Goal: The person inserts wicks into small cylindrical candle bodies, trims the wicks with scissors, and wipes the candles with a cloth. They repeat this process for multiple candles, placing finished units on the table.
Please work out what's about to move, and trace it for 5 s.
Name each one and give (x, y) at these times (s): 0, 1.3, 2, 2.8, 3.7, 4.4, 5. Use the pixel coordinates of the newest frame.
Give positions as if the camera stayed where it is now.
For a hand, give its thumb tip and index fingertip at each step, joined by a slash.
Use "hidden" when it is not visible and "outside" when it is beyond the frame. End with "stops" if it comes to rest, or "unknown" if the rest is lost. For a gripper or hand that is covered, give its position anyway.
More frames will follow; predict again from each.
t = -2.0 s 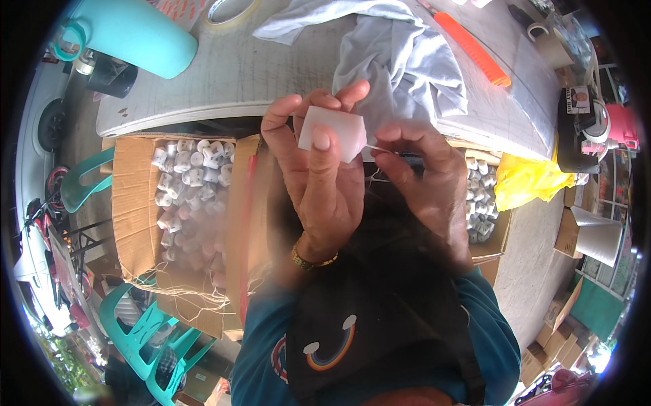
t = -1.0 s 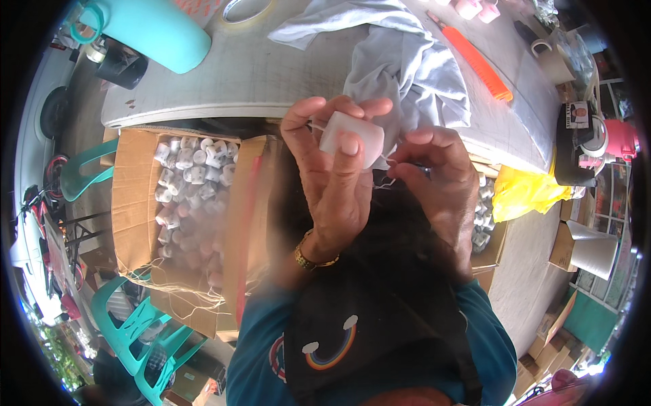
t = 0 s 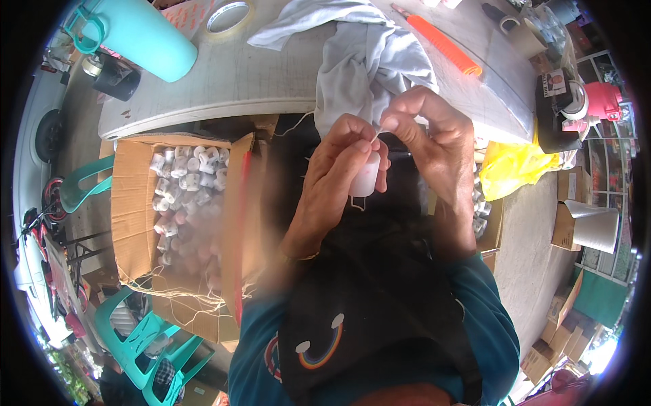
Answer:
small pale pink candle: (364, 175) (344, 167) (342, 163) (344, 169) hidden hidden hidden
white string wick: (374, 138) (371, 205) (352, 110) (370, 204) (371, 131) hidden hidden
left hand: (364, 140)/(375, 146) (328, 115)/(361, 133) (342, 120)/(360, 138) (345, 129)/(363, 128) (367, 132)/(362, 129) (352, 134)/(357, 127) (345, 123)/(343, 119)
right hand: (389, 112)/(393, 113) (420, 112)/(419, 89) (392, 171)/(386, 153) (374, 151)/(376, 143) (379, 139)/(385, 127) (371, 135)/(375, 120) (363, 131)/(371, 110)

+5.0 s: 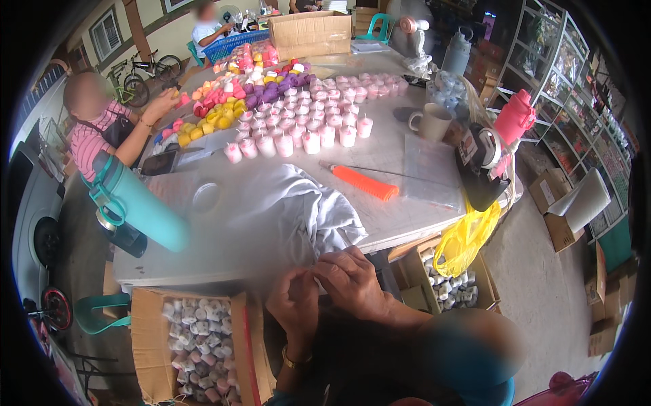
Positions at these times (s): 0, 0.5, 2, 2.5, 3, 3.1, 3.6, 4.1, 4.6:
small pale pink candle: hidden hidden hidden (313, 298) (314, 291) (309, 291) (323, 299) (325, 297) (327, 292)
white string wick: hidden hidden (334, 274) (341, 278) (339, 314) (341, 317) (349, 333) (344, 336) hidden
left hand: (307, 274)/(304, 272) (318, 278)/(316, 273) (317, 280)/(320, 278) (353, 300)/(305, 243) (346, 297)/(303, 252) (340, 297)/(291, 246) (343, 296)/(335, 295) (346, 297)/(337, 296) (341, 276)/(319, 279)
right hand: (320, 276)/(318, 264) (330, 275)/(324, 268) (346, 268)/(346, 262) (330, 305)/(317, 296) (388, 252)/(372, 259) (386, 250)/(374, 255) (357, 268)/(341, 270) (358, 269)/(339, 273) (387, 234)/(380, 232)

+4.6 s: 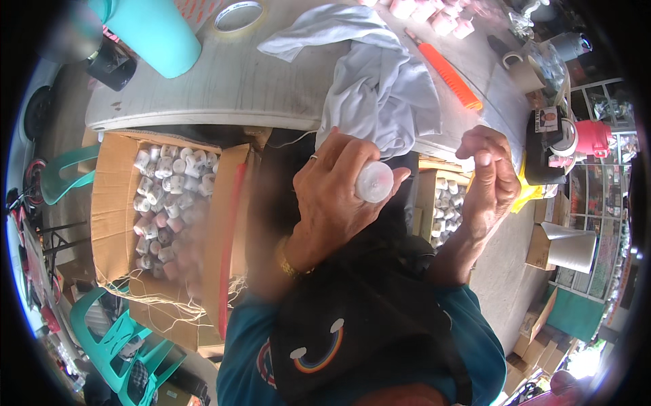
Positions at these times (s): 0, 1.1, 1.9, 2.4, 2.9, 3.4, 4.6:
small pale pink candle: (374, 182) (197, 180) (325, 174) (341, 202) (362, 192) (374, 185) (357, 225)
white string wick: hidden (296, 158) hidden hidden hidden hidden (349, 186)
black-handled scissors: hidden (327, 211) (491, 194) (424, 167) (466, 186) (517, 243) (365, 231)
left hand: (398, 168)/(372, 161) (226, 134)/(205, 147) (349, 169)/(331, 163) (350, 221)/(343, 201) (381, 199)/(367, 181) (385, 187)/(373, 177) (357, 239)/(352, 233)
right hand: (476, 148)/(464, 141) (343, 220)/(344, 211) (518, 184)/(501, 139) (408, 169)/(400, 152) (439, 175)/(440, 165) (533, 228)/(529, 188) (391, 264)/(346, 246)

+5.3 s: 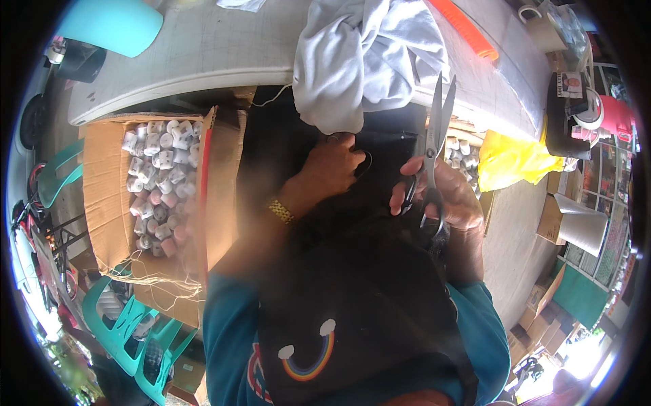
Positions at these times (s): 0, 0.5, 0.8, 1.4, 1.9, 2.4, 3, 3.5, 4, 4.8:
small pale pink candle: (352, 175) (350, 164) (349, 158) (280, 186) (279, 183) (298, 183) (292, 169) (306, 116) (333, 74) outside
white string wick: (368, 162) (365, 152) (363, 145) (316, 155) (299, 144) (327, 150) (317, 132) (299, 71) (321, 29) hidden
black-handled scissors: (430, 167) (388, 169) (407, 162) (411, 212) (399, 206) (383, 187) (386, 175) outside (464, 16) hidden
left hand: (355, 173)/(358, 158) (341, 182)/(343, 166) (353, 171)/(347, 145) (253, 167)/(297, 119) (233, 147)/(314, 113) (275, 147)/(347, 109) (269, 143)/(334, 95) (323, 163)/(295, 44) (358, 101)/(312, 5) (314, 120)/(301, 60)
right hand: (422, 217)/(400, 161) (386, 192)/(383, 159) (391, 198)/(392, 155) (425, 263)/(387, 206) (409, 256)/(380, 201) (387, 240)/(365, 182) (383, 197)/(373, 155) (411, 19)/outside (488, 38)/(485, 25) outside

